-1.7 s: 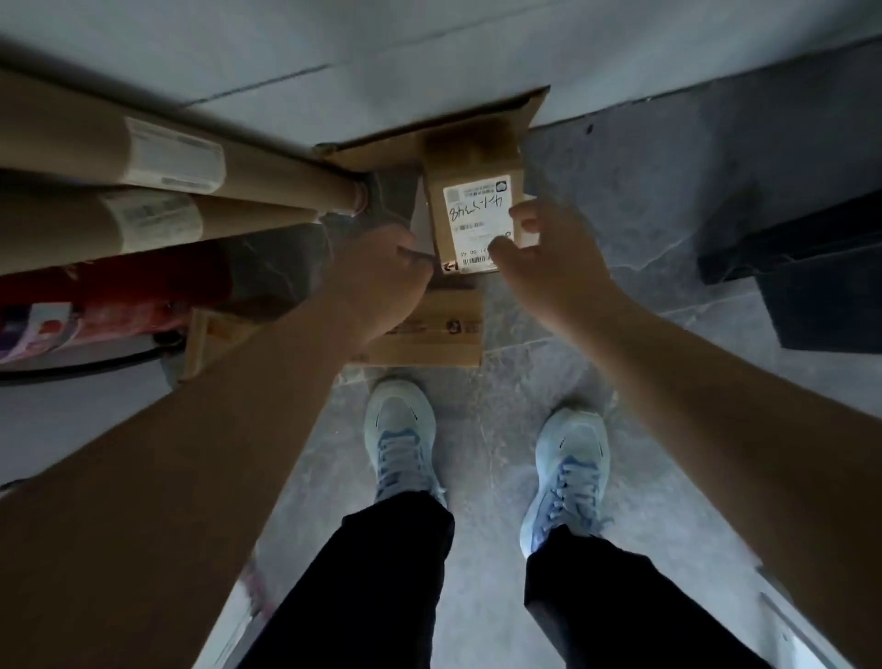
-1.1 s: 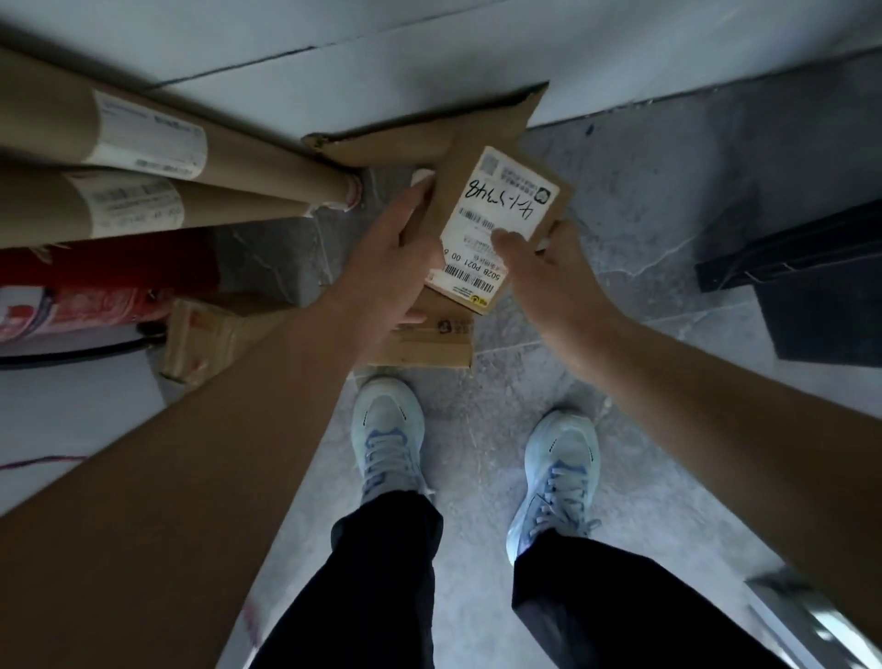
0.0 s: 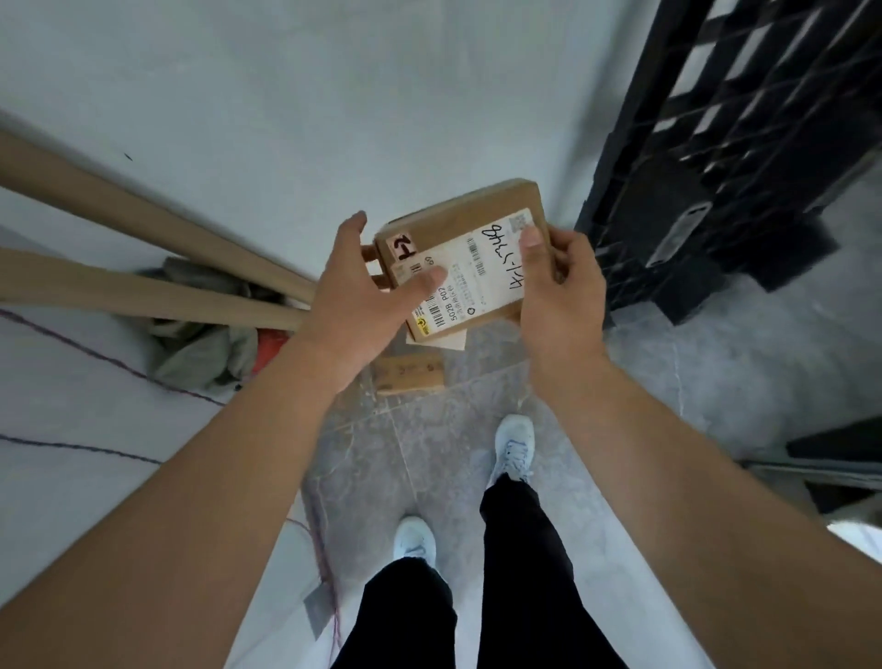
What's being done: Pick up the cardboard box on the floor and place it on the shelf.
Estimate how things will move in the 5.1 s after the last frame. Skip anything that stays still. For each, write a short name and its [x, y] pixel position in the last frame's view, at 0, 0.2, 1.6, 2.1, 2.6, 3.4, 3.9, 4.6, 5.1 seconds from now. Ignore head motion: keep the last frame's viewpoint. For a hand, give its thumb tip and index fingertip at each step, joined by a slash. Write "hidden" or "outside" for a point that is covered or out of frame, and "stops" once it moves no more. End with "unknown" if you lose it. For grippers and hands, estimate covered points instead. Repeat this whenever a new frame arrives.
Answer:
small cardboard box with handwritten label and 1-2 sticker: [462, 259] [469, 233] hidden hidden hidden hidden hidden hidden hidden
left hand: [438, 269]/[372, 210] [441, 273]/[391, 221] unknown
right hand: [531, 231]/[530, 233] [585, 198]/[575, 211] unknown

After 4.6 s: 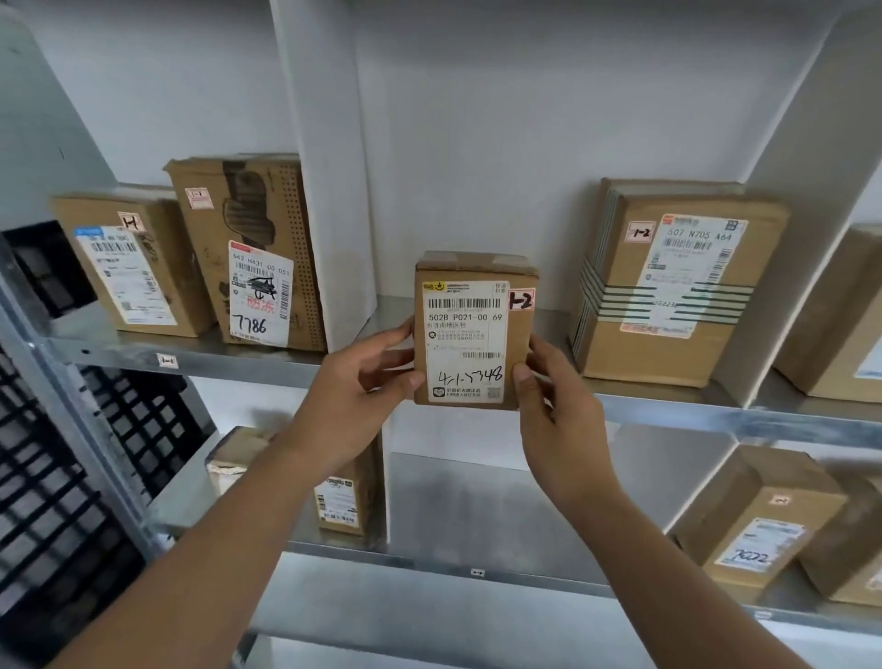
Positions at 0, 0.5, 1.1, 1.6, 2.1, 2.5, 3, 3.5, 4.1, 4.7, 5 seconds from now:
small cardboard box with handwritten label and 1-2 sticker: [474, 330] [470, 308] [474, 298] stops
left hand: [411, 382]/[412, 327] [421, 346]/[421, 305] [426, 336]/[428, 295] [423, 344]/[405, 302] [240, 426]/[230, 344] outside outside outside outside outside outside
right hand: [526, 369]/[518, 336] [513, 341]/[510, 308] [515, 333]/[518, 303] [506, 345]/[525, 311] [280, 433]/[302, 352] outside outside outside outside outside outside

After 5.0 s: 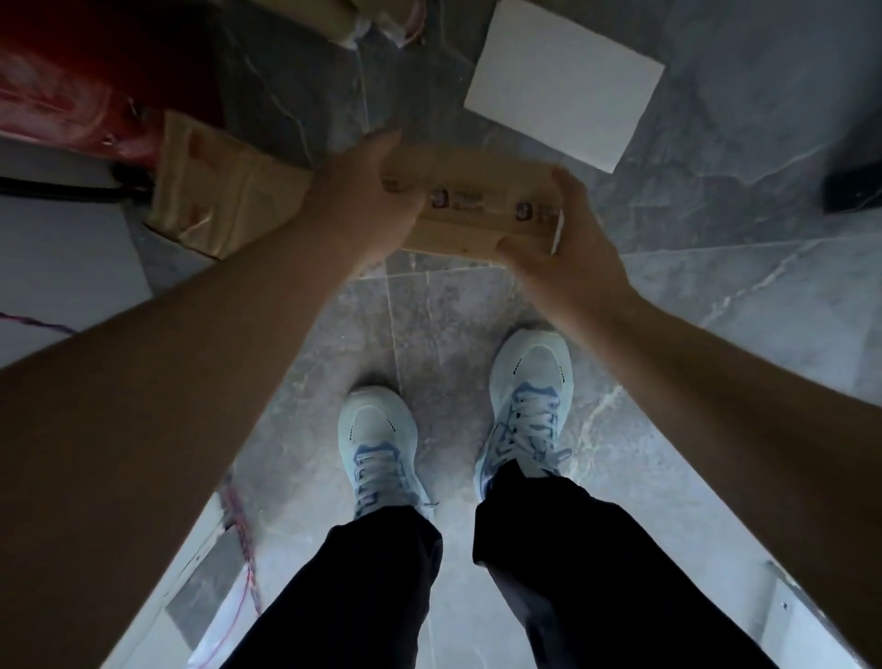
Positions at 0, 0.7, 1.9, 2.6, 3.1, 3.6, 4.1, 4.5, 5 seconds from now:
long narrow cardboard box with 2-2 sticker: [469, 203] [513, 227] hidden hidden hidden hidden hidden hidden hidden
left hand: [416, 190]/[399, 122] [371, 155]/[360, 174] unknown
right hand: [505, 242]/[537, 170] [640, 243]/[659, 247] unknown

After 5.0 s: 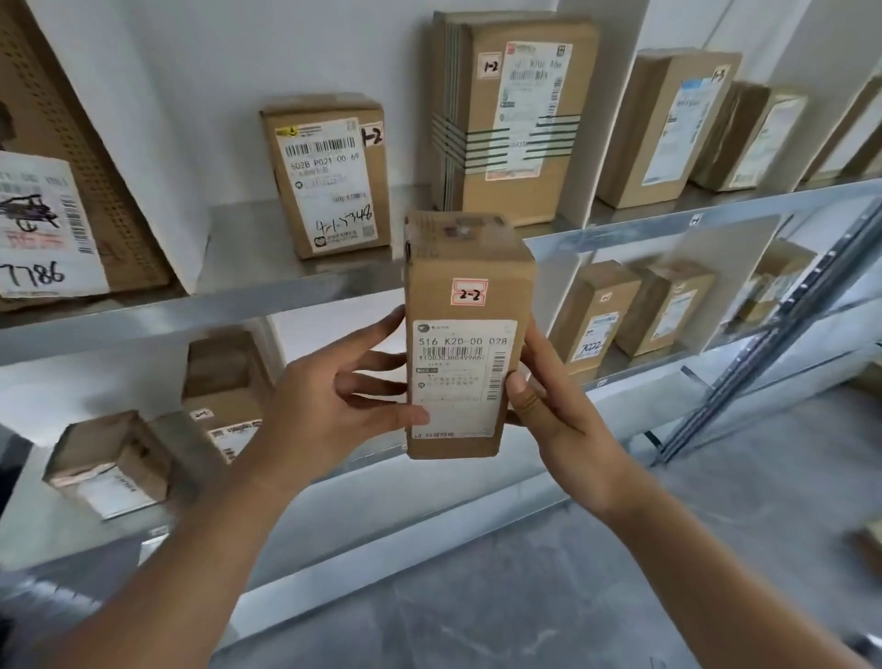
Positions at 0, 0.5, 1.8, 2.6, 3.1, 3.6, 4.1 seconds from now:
long narrow cardboard box with 2-2 sticker: [464, 335] [569, 352] [496, 386] [474, 350] stops
left hand: [418, 427]/[402, 318] [547, 433]/[513, 348] [478, 435]/[462, 389] [460, 398]/[439, 355] [460, 392]/[437, 352] [464, 399]/[435, 373] [515, 448]/[482, 413]
right hand: [514, 372]/[515, 303] [603, 388]/[596, 325] [521, 410]/[514, 374] [496, 372]/[490, 345] [495, 377]/[487, 346] [503, 381]/[499, 360] [540, 437]/[518, 404]

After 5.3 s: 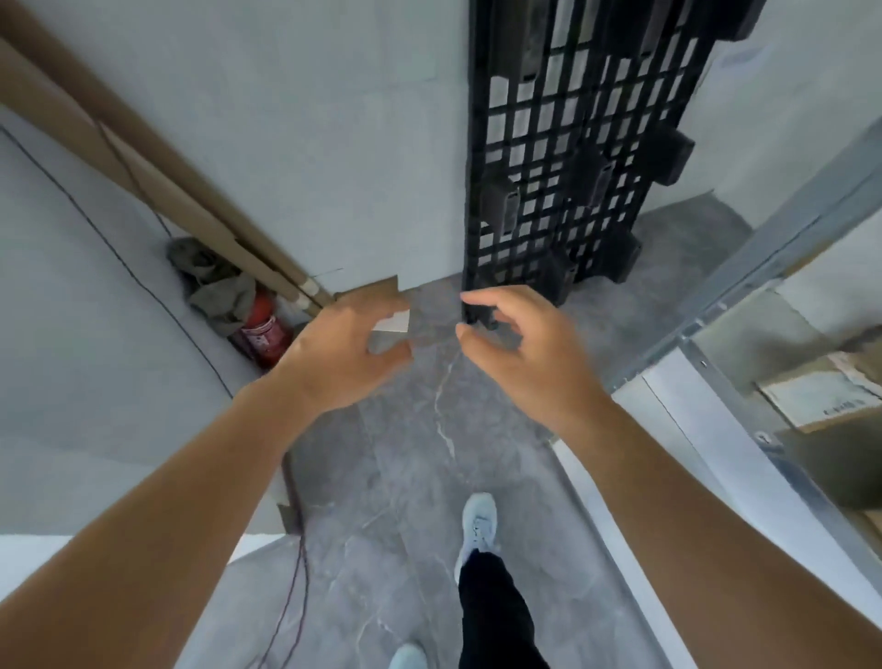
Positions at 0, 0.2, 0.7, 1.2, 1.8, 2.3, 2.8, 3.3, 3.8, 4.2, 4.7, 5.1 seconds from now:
small cardboard box with red-marked tape and red 2-2 tag: hidden hidden [303, 345] [303, 345] [302, 351] [310, 341] [294, 284] [290, 185] outside outside hidden outside
left hand: [409, 344]/[411, 308] [371, 288]/[366, 265] [282, 266]/[279, 251] [296, 335]/[293, 331] [293, 357]/[295, 354] [297, 350]/[295, 352] [280, 288]/[280, 286] [269, 195]/[259, 179] outside outside unknown
right hand: [462, 330]/[462, 299] [407, 265]/[405, 245] [307, 242]/[307, 233] [305, 315]/[306, 316] [306, 343]/[307, 341] [315, 328]/[323, 330] [312, 282]/[312, 282] [311, 180]/[318, 185] outside outside unknown

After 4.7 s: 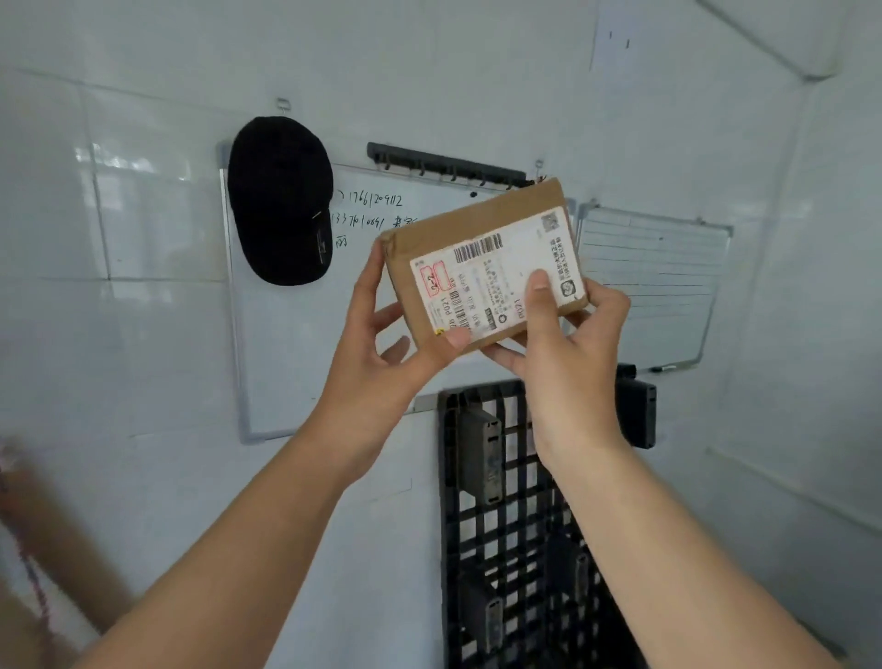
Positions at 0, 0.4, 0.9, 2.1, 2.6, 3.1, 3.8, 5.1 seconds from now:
small cardboard box with red-marked tape and red 2-2 tag: [485, 268] [521, 295] [565, 297] hidden hidden hidden hidden hidden
left hand: [471, 337]/[392, 244] [477, 327]/[457, 209] [517, 329]/[506, 277] unknown
right hand: [539, 280]/[560, 285] [548, 333]/[612, 236] [599, 339]/[633, 286] unknown

